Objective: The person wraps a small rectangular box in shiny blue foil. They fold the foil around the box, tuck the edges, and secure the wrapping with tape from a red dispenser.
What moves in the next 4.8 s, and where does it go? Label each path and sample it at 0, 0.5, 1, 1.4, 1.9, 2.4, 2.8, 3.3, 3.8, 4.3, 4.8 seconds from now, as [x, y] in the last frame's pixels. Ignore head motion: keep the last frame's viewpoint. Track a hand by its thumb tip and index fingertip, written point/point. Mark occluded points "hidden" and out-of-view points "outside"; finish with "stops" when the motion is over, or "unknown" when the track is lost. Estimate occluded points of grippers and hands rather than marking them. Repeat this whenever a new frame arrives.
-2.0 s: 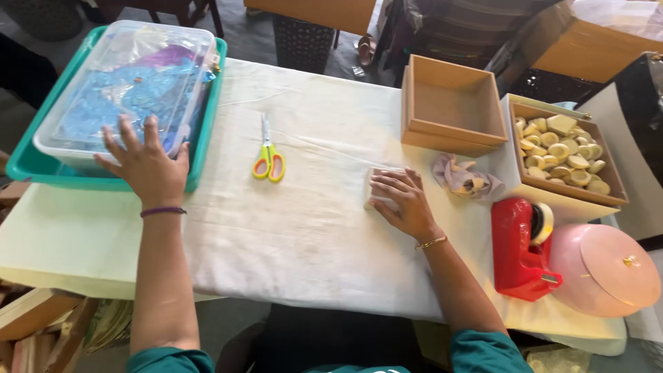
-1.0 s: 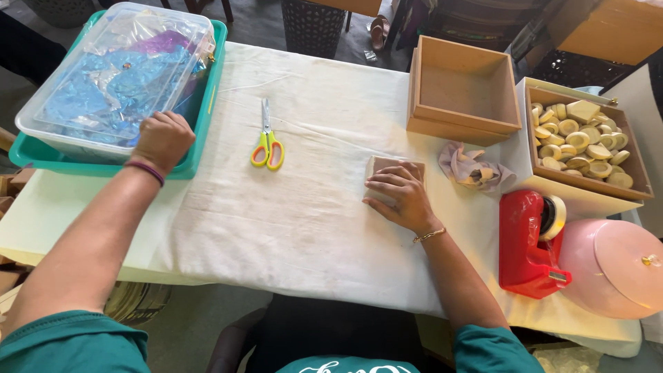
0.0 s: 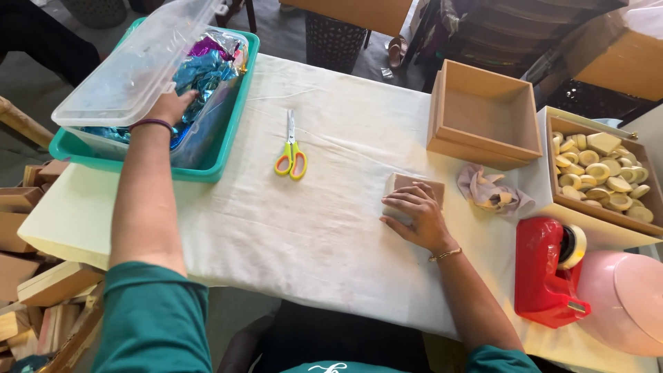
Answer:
clear plastic container lid: [140, 60] [129, 54] [184, 87] stops
shiny blue foil sheet: [204, 75] [224, 22] [342, 142] [339, 158] [389, 142] [484, 128] [478, 133] [488, 120] [405, 166] [409, 169] [405, 140]
crumpled blue foil piece: hidden [230, 80] [243, 114] [249, 126] [257, 132] [204, 132] [218, 127] [198, 123] [203, 136] stops
left hand: [183, 87]/[171, 81] [193, 40]/[194, 46] [320, 140]/[318, 141] [290, 153]/[285, 126] [239, 129]/[239, 119] [183, 137]/[187, 128] [235, 150]/[227, 147] [221, 144]/[201, 155] [380, 153]/[386, 150] [352, 137]/[353, 143] [333, 125]/[337, 130]
right hand: [382, 219]/[384, 202] [389, 214]/[389, 200] [402, 179]/[393, 164] [342, 167]/[345, 150] [422, 157]/[429, 142] [496, 161]/[510, 152] [495, 160]/[505, 149] [492, 153]/[500, 140] [443, 170]/[442, 144] [478, 179]/[486, 163] [469, 180]/[462, 167]

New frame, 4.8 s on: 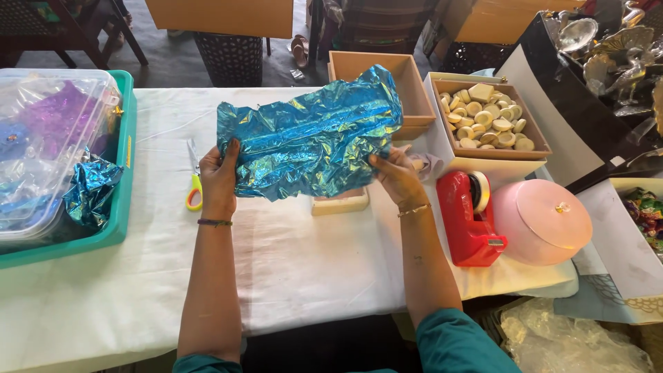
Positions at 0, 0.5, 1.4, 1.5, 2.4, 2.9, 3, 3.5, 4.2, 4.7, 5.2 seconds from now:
small rectangular box: [340, 201] [340, 201] [340, 201] [340, 201] [340, 201] [340, 201] [340, 201] [340, 201] [340, 201] [357, 169] [306, 189]
shiny blue foil sheet: [309, 138] [310, 176] [324, 174] [336, 147] [327, 155] [334, 164] [335, 164] [331, 172] [201, 70] [226, 140] [291, 184]
left hand: [234, 142]/[240, 146] [236, 148]/[239, 162] [218, 136]/[234, 143] [231, 145]/[258, 153] [250, 165]/[252, 165] [249, 177]/[253, 173] [244, 178]/[247, 176] [243, 145]/[258, 161] [129, 63]/[136, 57] [297, 203]/[305, 196] [346, 232]/[341, 224]
right hand: [377, 159]/[368, 149] [377, 151]/[370, 143] [393, 139]/[385, 142] [409, 133]/[402, 134] [406, 139]/[404, 139] [418, 137]/[416, 137] [420, 137]/[420, 139] [412, 140]/[403, 139] [346, 215]/[339, 161] [356, 185]/[367, 141] [316, 204]/[313, 156]

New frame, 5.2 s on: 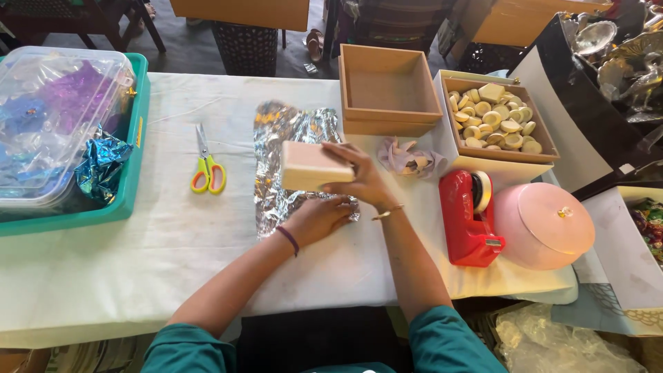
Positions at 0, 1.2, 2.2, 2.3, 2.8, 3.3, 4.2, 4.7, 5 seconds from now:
small rectangular box: [316, 166] [306, 168] [303, 169] [303, 169] hidden hidden hidden hidden hidden
shiny blue foil sheet: [300, 171] [305, 177] [303, 167] [302, 162] [314, 155] [314, 155] [308, 153] stops
left hand: [350, 222]/[347, 214] [297, 160]/[285, 160] [274, 209]/[274, 200] [270, 192]/[268, 187] [283, 150]/[282, 150] [284, 149]/[282, 149] [279, 165]/[271, 141] [279, 150]/[265, 126] [272, 138]/[264, 119]
right hand: [324, 190]/[324, 144] [322, 169]/[332, 151] [353, 200]/[355, 193] [354, 188]/[354, 183] [331, 220]/[334, 194] [302, 318]/[289, 297] [318, 150]/[317, 146] [314, 148]/[312, 146] [315, 144]/[315, 141]

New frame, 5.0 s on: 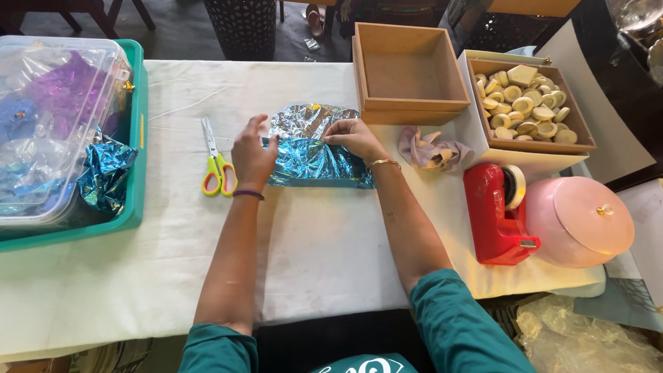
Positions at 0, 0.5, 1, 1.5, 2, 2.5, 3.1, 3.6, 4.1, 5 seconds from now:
shiny blue foil sheet: [316, 148] [316, 150] [319, 163] [318, 162] [320, 163] [320, 164] [315, 161] [313, 162] [318, 160] [315, 157]
left hand: [280, 138]/[270, 117] [310, 146]/[302, 140] [308, 157]/[303, 155] [323, 157]/[316, 153] [326, 158]/[326, 154] [320, 172]/[324, 171] [314, 148]/[311, 145] [281, 152]/[277, 141] [318, 168]/[305, 139] [306, 152]/[313, 144]
right hand: [325, 141]/[325, 137] [327, 128]/[322, 128] [325, 155]/[325, 154] [322, 152]/[321, 150] [328, 148]/[327, 147] [330, 139]/[330, 139] [330, 154]/[324, 149] [322, 156]/[310, 145] [336, 147]/[326, 132] [379, 129]/[372, 120]

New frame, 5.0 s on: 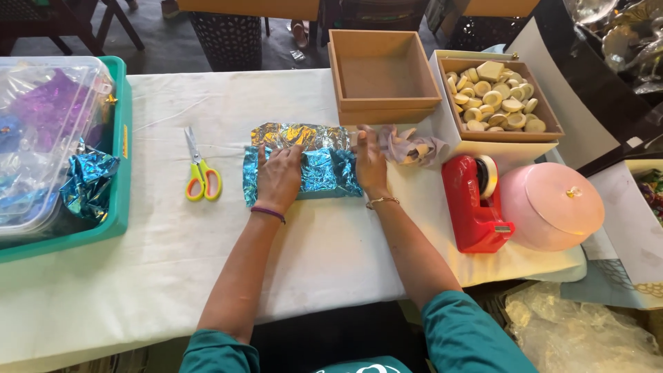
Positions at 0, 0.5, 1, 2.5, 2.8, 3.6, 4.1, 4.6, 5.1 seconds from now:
shiny blue foil sheet: [304, 164] [301, 167] [297, 172] stops
left hand: [295, 159]/[301, 151] [309, 171]/[302, 159] [257, 151]/[251, 163] [298, 211]/[307, 184] [301, 216]/[308, 182] [302, 215]/[309, 182] [305, 219]/[310, 181] [306, 216]/[309, 182] [307, 218]/[314, 176]
right hand: [364, 134]/[358, 126] [319, 163]/[316, 142] [313, 162]/[313, 146] [317, 173]/[318, 170] [324, 163]/[322, 165] [316, 177]/[315, 172] [318, 181]/[314, 175] [325, 196]/[313, 179] [323, 188]/[315, 185]

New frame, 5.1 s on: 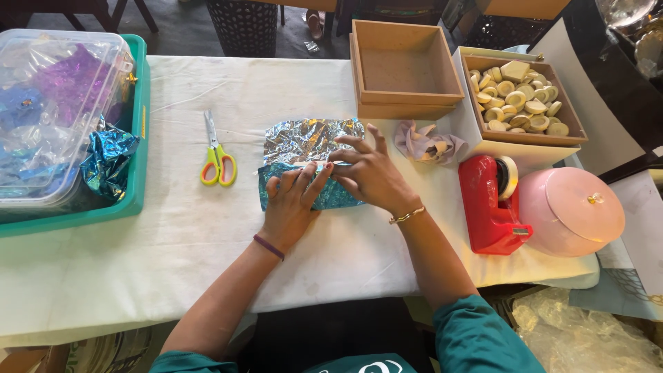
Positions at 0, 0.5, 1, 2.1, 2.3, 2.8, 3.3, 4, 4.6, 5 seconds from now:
shiny blue foil sheet: [314, 166] [317, 168] [322, 165] [320, 161] [322, 161] [318, 163] [310, 177] [320, 175] stops
left hand: [318, 210]/[329, 166] [317, 213]/[328, 164] [312, 204]/[323, 132] [271, 144]/[272, 136] [284, 123]/[282, 114] [309, 138]/[305, 131] [311, 190]/[303, 181] [297, 201]/[308, 177] [298, 198]/[312, 175] [300, 195]/[315, 171]
right hand: [337, 180]/[329, 176] [344, 168]/[338, 135] [354, 158]/[352, 133] [319, 178]/[319, 148] [319, 178]/[318, 148] [318, 179]/[318, 147] [316, 183]/[333, 129] [371, 161]/[371, 152] [364, 172]/[359, 166] [364, 174]/[359, 151]

